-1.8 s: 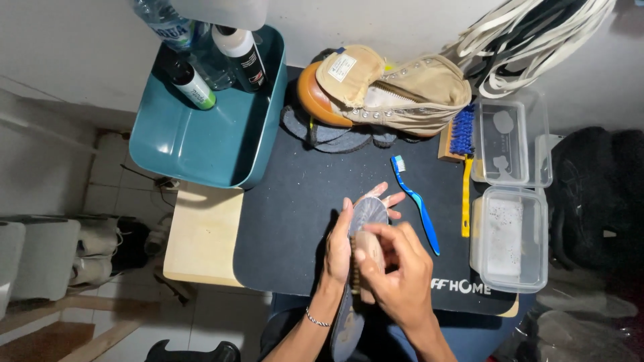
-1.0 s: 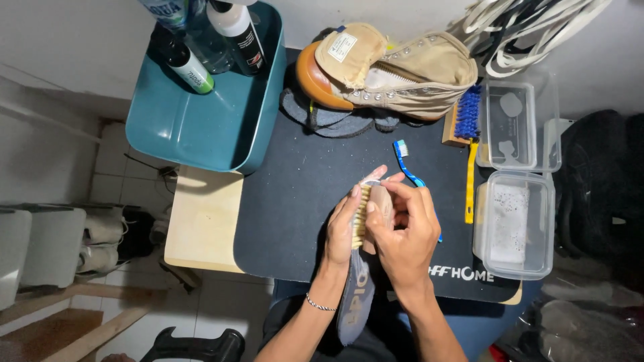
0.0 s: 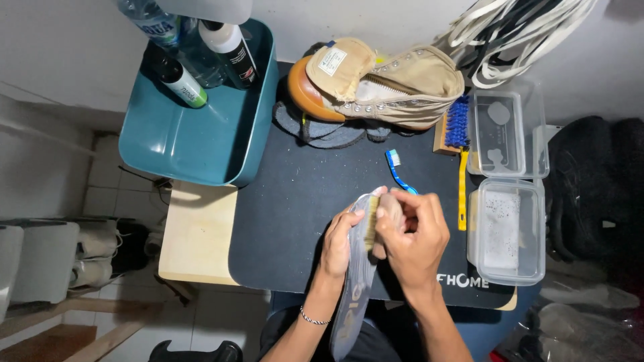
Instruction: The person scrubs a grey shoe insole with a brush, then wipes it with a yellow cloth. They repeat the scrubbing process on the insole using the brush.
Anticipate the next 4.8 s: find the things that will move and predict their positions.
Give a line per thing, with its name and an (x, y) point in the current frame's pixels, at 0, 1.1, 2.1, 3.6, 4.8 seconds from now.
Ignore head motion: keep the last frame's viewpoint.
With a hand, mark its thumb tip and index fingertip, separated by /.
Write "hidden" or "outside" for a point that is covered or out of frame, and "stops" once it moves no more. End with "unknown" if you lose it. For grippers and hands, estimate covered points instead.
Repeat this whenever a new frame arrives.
wooden brush with pale bristles: (382, 223) (379, 206) (365, 255) (385, 271) (370, 273)
left hand: (360, 213)/(385, 191) (361, 212)/(381, 192) (350, 199)/(386, 212) (368, 208)/(389, 192) (356, 196)/(387, 184)
right hand: (383, 211)/(393, 196) (382, 189)/(394, 177) (361, 239)/(364, 223) (385, 259)/(391, 244) (370, 261)/(377, 245)

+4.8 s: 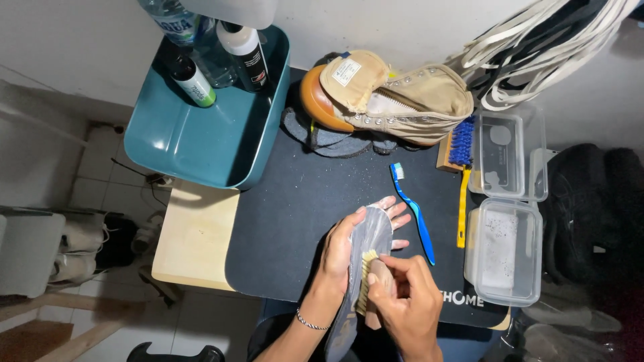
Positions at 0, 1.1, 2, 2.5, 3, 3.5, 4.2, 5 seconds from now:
grey EPIC insole: (357, 282) (357, 286) (365, 291) (370, 284) (373, 286) (371, 284) (368, 282) (360, 287)
wooden brush with pale bristles: (373, 288) (366, 285) (382, 229) (392, 233) (402, 232) (394, 237) (393, 231) (370, 284)
left hand: (364, 209)/(393, 198) (353, 206)/(399, 205) (371, 216)/(395, 213) (389, 224)/(385, 212) (379, 224)/(389, 226) (373, 223)/(373, 230) (376, 214)/(398, 216) (358, 209)/(398, 204)
right hand: (374, 275)/(382, 260) (364, 266)/(372, 251) (386, 214)/(395, 202) (396, 212)/(407, 200) (408, 216)/(418, 204) (398, 219)/(409, 211) (400, 213)/(408, 204) (368, 263)/(379, 248)

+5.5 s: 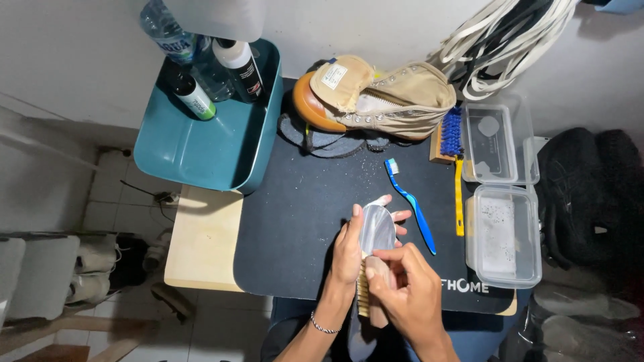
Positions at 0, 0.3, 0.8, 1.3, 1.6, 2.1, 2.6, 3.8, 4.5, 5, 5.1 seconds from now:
grey EPIC insole: (366, 277) (372, 281) (381, 276) (378, 280) (375, 278) (366, 280) (307, 251) (306, 258) (306, 252) (308, 260) (312, 260)
wooden brush with pale bristles: (373, 290) (381, 218) (397, 226) (411, 225) (395, 286) (457, 169) (435, 178) hidden (439, 196) stops
yellow and grey cloth: hidden hidden hidden hidden hidden hidden hidden (337, 108) (486, 142) (375, 282) (375, 282)
left hand: (355, 201)/(394, 201) (364, 203)/(394, 201) (379, 210)/(397, 210) (380, 212)/(378, 214) (385, 212)/(408, 214) (367, 210)/(395, 207) (279, 184)/(316, 174) (274, 193)/(312, 175) (274, 198)/(311, 174) (274, 201)/(304, 178) (277, 201)/(306, 174)
right hand: (367, 269)/(375, 253) (384, 198)/(392, 187) (395, 208)/(403, 199) (408, 210)/(416, 200) (386, 274)/(392, 261) (471, 170)/(496, 169) (430, 204)/(471, 183) (363, 72)/(350, 82) outside (392, 223)/(395, 203) (385, 209)/(393, 171)

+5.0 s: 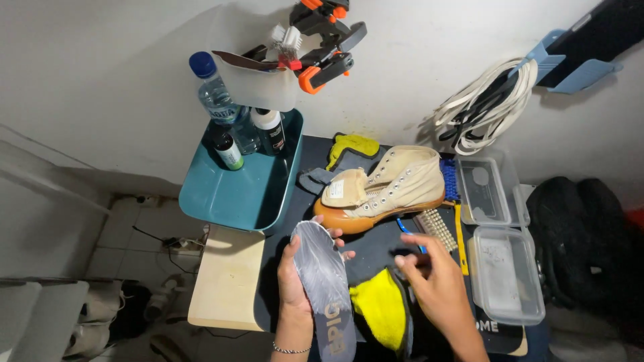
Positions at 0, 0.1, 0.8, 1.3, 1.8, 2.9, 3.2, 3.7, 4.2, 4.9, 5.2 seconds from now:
grey EPIC insole: (326, 292) (329, 293) (329, 293) (335, 295) (366, 314) (375, 310) (368, 303) (361, 317) (356, 307) (363, 308) (366, 315)
yellow and grey cloth: (382, 310) (382, 310) (382, 310) (387, 310) (372, 247) (429, 298) (400, 291) (376, 254) (381, 329) (380, 270) (369, 277)
beige high-top shoe with gum sole: (382, 191) (382, 191) (370, 166) stops
left hand: (297, 237)/(321, 218) (300, 237)/(322, 214) (302, 236)/(330, 218) (307, 226)/(339, 215) (358, 246)/(367, 238) (356, 235)/(384, 217) (364, 251)/(383, 223) (361, 263)/(372, 245) (352, 254)/(366, 218) (353, 239)/(370, 218) (350, 254)/(366, 221)
right hand: (399, 258)/(401, 240) (392, 245)/(398, 211) (373, 181)/(382, 154) (388, 320)/(394, 291) (376, 252)/(380, 238) (439, 297)/(437, 272) (393, 282)/(399, 266) (379, 253)/(380, 238) (374, 328)/(373, 321) (374, 242)/(374, 238) (364, 275)/(359, 273)

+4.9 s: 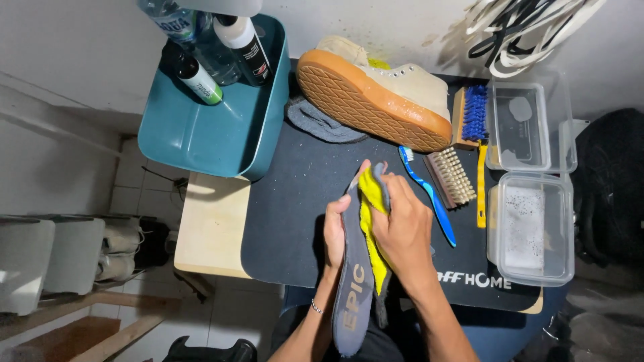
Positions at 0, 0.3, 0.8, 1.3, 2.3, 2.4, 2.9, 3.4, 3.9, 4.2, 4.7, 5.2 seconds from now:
grey EPIC insole: (356, 263) (359, 271) (352, 261) (351, 268) (341, 266) (345, 267) (363, 275) (356, 250) (350, 256) (349, 261) (347, 263) (350, 211)
yellow and grey cloth: (374, 226) (361, 233) (426, 247) (357, 213) (434, 261) (443, 230) (347, 203) (404, 181) (360, 196) (357, 217) (407, 270) (396, 278)
left hand: (348, 186)/(372, 161) (343, 205)/(367, 164) (345, 198)/(374, 158) (338, 197)/(374, 162) (346, 197)/(383, 163) (349, 199)/(382, 160) (341, 177)/(366, 154) (367, 204)/(389, 180) (347, 188)/(365, 156) (356, 187)/(369, 152) (349, 202)/(375, 155) (271, 270)/(320, 172)
right hand: (374, 191)/(373, 186) (360, 227)/(354, 225) (435, 217)/(435, 201) (371, 225)/(371, 222) (439, 253)/(435, 233) (438, 230)/(440, 212) (351, 212)/(346, 204) (393, 176)/(412, 174) (372, 206)/(358, 197) (375, 233)/(350, 222) (421, 258)/(414, 236) (411, 228)/(407, 237)

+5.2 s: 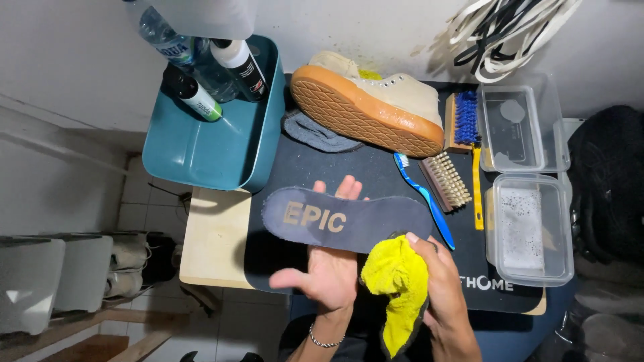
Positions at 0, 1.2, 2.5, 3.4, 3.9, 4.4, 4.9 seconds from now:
grey EPIC insole: (347, 221) (363, 267) (388, 278) (383, 280) (376, 282) (374, 284) (380, 286)
wooden brush with pale bristles: (446, 182) (446, 182) (543, 124) (530, 152) (387, 244) (385, 272) (399, 267)
yellow and grey cloth: (397, 287) (322, 177) stops
left hand: (272, 280)/(317, 184) (337, 223)/(375, 214) (384, 223)/(410, 198) (372, 212)/(401, 191) (372, 213)/(398, 191) (366, 213)/(391, 189) (372, 213)/(389, 189)
right hand: (409, 236)/(406, 245) (445, 207)/(474, 174) (533, 129)/(552, 83) (530, 141)/(546, 109) (377, 234)/(381, 212) (381, 262)/(385, 239) (396, 253)/(402, 233)

